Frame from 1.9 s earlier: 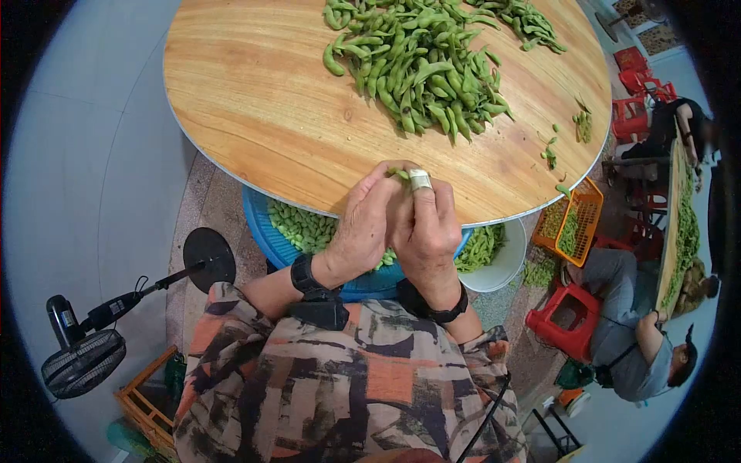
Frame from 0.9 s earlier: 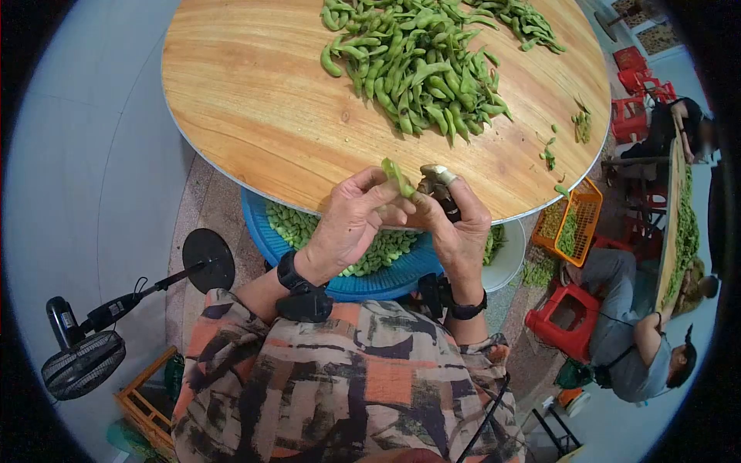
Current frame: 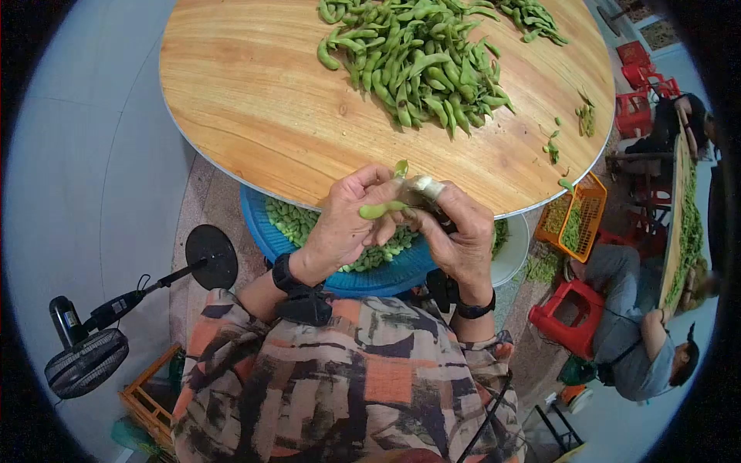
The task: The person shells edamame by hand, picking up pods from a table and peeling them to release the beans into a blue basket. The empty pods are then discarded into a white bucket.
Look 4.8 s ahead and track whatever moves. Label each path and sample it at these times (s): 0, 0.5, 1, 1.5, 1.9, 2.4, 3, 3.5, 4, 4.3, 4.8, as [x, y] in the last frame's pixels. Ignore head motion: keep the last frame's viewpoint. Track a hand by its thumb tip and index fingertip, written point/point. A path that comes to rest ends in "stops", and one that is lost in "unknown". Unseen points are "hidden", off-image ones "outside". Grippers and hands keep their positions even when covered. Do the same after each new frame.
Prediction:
green edamame pod: [386, 207] [391, 199] [399, 189] [464, 208] hidden hidden hidden hidden hidden hidden hidden
green edamame pod: hidden hidden hidden hidden hidden [434, 157] [430, 177] [414, 185] [401, 163] [407, 166] [432, 171]
left hand: [390, 179]/[401, 185] [386, 177]/[396, 178] [396, 194]/[409, 186] [396, 243]/[406, 243] [433, 115]/[440, 110] [416, 164]/[413, 167] [418, 177]/[421, 191] [409, 182]/[412, 176] [407, 172]/[413, 168] [406, 176]/[424, 173] [402, 185]/[422, 173]
right hand: [410, 213]/[413, 189] [408, 192]/[409, 174] [421, 199]/[427, 177] [485, 221]/[487, 198] [542, 238]/[541, 228] [438, 175]/[425, 162] [434, 189]/[424, 180] [427, 197]/[426, 192] [405, 190]/[410, 171] [413, 188]/[419, 169] [443, 186]/[441, 171]

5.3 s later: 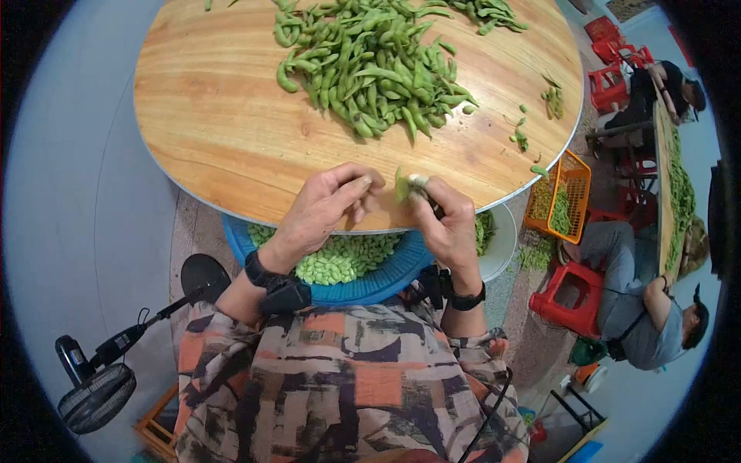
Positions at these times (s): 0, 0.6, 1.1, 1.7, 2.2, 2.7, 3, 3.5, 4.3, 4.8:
green edamame pod: hidden hidden hidden [374, 163] [377, 186] [377, 184] [372, 183] [376, 186] [382, 189] [417, 181]
left hand: [367, 180]/[381, 183] [384, 242]/[390, 234] [353, 134]/[360, 117] [366, 168]/[367, 162] [370, 198]/[366, 193] [374, 186]/[372, 201] [365, 168]/[377, 183] [370, 182]/[379, 177] [367, 198]/[386, 195] [341, 155]/[375, 168]
right hand: [422, 195]/[418, 180] [504, 140]/[507, 128] [471, 113]/[474, 105] [400, 173]/[394, 156] [395, 186]/[379, 176] [392, 184]/[379, 179] [389, 183]/[377, 171] [390, 191]/[385, 169] [397, 190]/[389, 159] [432, 189]/[428, 155]

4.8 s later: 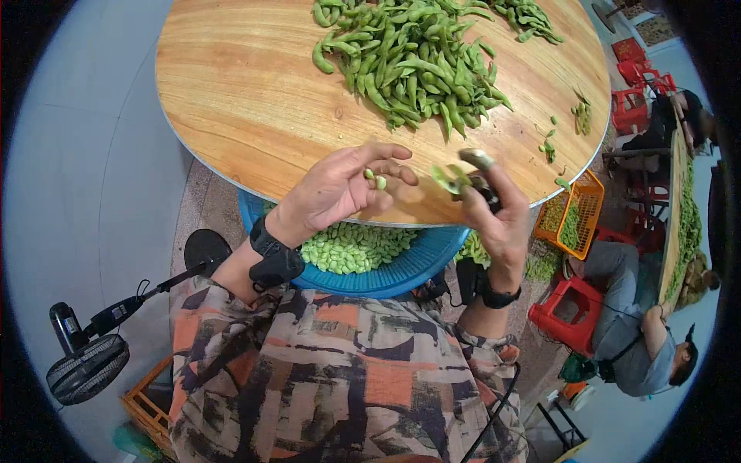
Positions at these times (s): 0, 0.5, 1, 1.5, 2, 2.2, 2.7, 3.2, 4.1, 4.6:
green edamame pod: [452, 179] [530, 233] hidden hidden hidden hidden hidden hidden hidden hidden
green edamame pod: hidden hidden hidden hidden [435, 156] [420, 159] [421, 167] [416, 169] hidden hidden
left hand: [378, 143]/[409, 160] [336, 128]/[407, 151] [337, 145]/[397, 169] [444, 130]/[453, 124] [424, 162]/[425, 164] [406, 164]/[405, 161] [414, 179]/[411, 177] [405, 167]/[410, 185] [397, 147]/[408, 136] [410, 166]/[407, 156]
right hand: [466, 189]/[465, 155] [539, 243]/[542, 228] [539, 236]/[536, 228] [488, 201]/[481, 188] [448, 168]/[438, 149] [430, 171]/[419, 153] [431, 172]/[416, 163] [427, 179]/[425, 163] [533, 244]/[530, 231] [447, 169]/[438, 157]

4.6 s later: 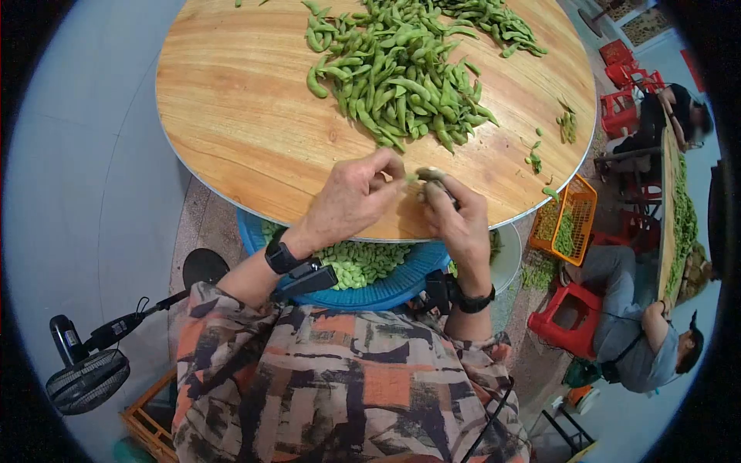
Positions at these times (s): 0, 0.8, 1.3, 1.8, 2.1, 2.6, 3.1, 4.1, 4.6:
green edamame pod: [410, 178] [402, 196] [405, 216] [408, 235] hidden hidden hidden hidden hidden
green edamame pod: hidden hidden hidden hidden hidden [389, 142] [400, 185] [391, 205] [384, 191]
left hand: [400, 184]/[397, 175] [392, 193]/[393, 202] [347, 277]/[342, 272] [401, 234]/[412, 239] [395, 166]/[401, 152] [396, 145]/[411, 133] [388, 195]/[386, 189] [388, 203]/[393, 194] [384, 197]/[407, 189]
right hand: [435, 185]/[426, 174] [416, 204]/[403, 195] [400, 270]/[399, 264] [412, 226]/[414, 200] [502, 226]/[506, 207] [491, 209]/[490, 192] [408, 197]/[393, 186] [404, 219]/[401, 208] [390, 212]/[393, 195]

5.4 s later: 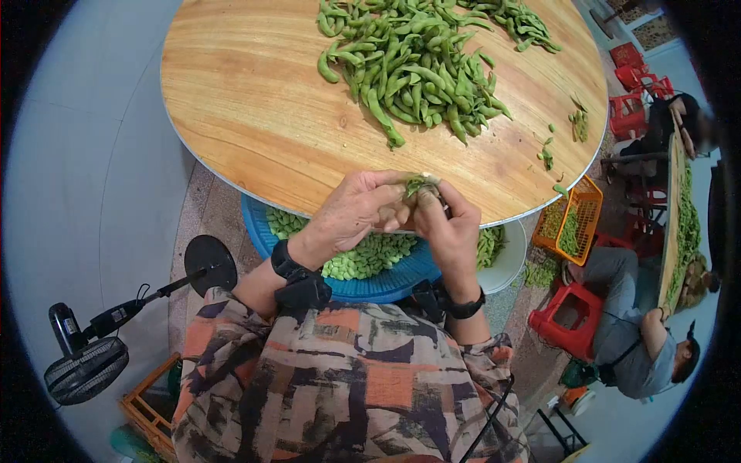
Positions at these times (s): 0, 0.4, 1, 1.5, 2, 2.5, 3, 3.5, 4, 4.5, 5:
green edamame pod: [417, 186] [479, 209] hidden hidden hidden hidden hidden hidden hidden hidden hidden
green edamame pod: hidden hidden [401, 142] [424, 148] [422, 171] [422, 182] [414, 185] [418, 167] [412, 166] [459, 165] [519, 243]
few shelled green beans: hidden hidden hidden hidden hidden hidden hidden hidden hidden [396, 194] [373, 216]
left hand: [402, 185]/[423, 184] [380, 238]/[410, 233] [390, 144]/[397, 129] [410, 153]/[406, 149] [407, 174]/[407, 158] [421, 195]/[419, 180] [405, 189]/[414, 197] [415, 180]/[436, 173] [406, 181]/[423, 179] [382, 156]/[420, 152] [376, 223]/[393, 231]
right hand: [420, 195]/[413, 189] [486, 213]/[476, 200] [511, 221]/[507, 203] [436, 170]/[426, 162] [433, 180]/[423, 186] [429, 203]/[421, 199] [424, 206]/[424, 197] [423, 185]/[424, 178] [422, 189]/[423, 175] [472, 174]/[461, 164] [543, 258]/[541, 251]

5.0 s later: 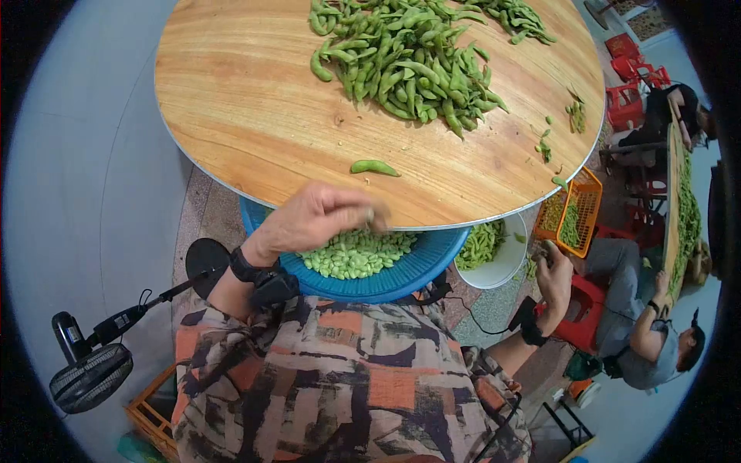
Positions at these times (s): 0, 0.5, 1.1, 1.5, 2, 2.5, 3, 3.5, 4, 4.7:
green edamame pod: [375, 168] [372, 154] [413, 172] [415, 186] [423, 177] [421, 184] [425, 188] [415, 182] [415, 188] [399, 211]
left hand: [372, 221]/[391, 229] [364, 160]/[365, 149] [388, 185]/[390, 176] [400, 200]/[401, 195] [406, 192]/[403, 185] [406, 195]/[397, 185] [412, 210]/[408, 181] [400, 191]/[409, 177] [400, 196]/[408, 192] [396, 201]/[401, 225]
right hand: [544, 252]/[542, 244] [475, 210]/[469, 194] [426, 185]/[411, 174] [425, 189]/[411, 179] [442, 184]/[425, 177] [425, 193]/[412, 188] [427, 204]/[418, 195] [424, 205]/[420, 197] [424, 188]/[434, 166] [416, 192]/[402, 180]

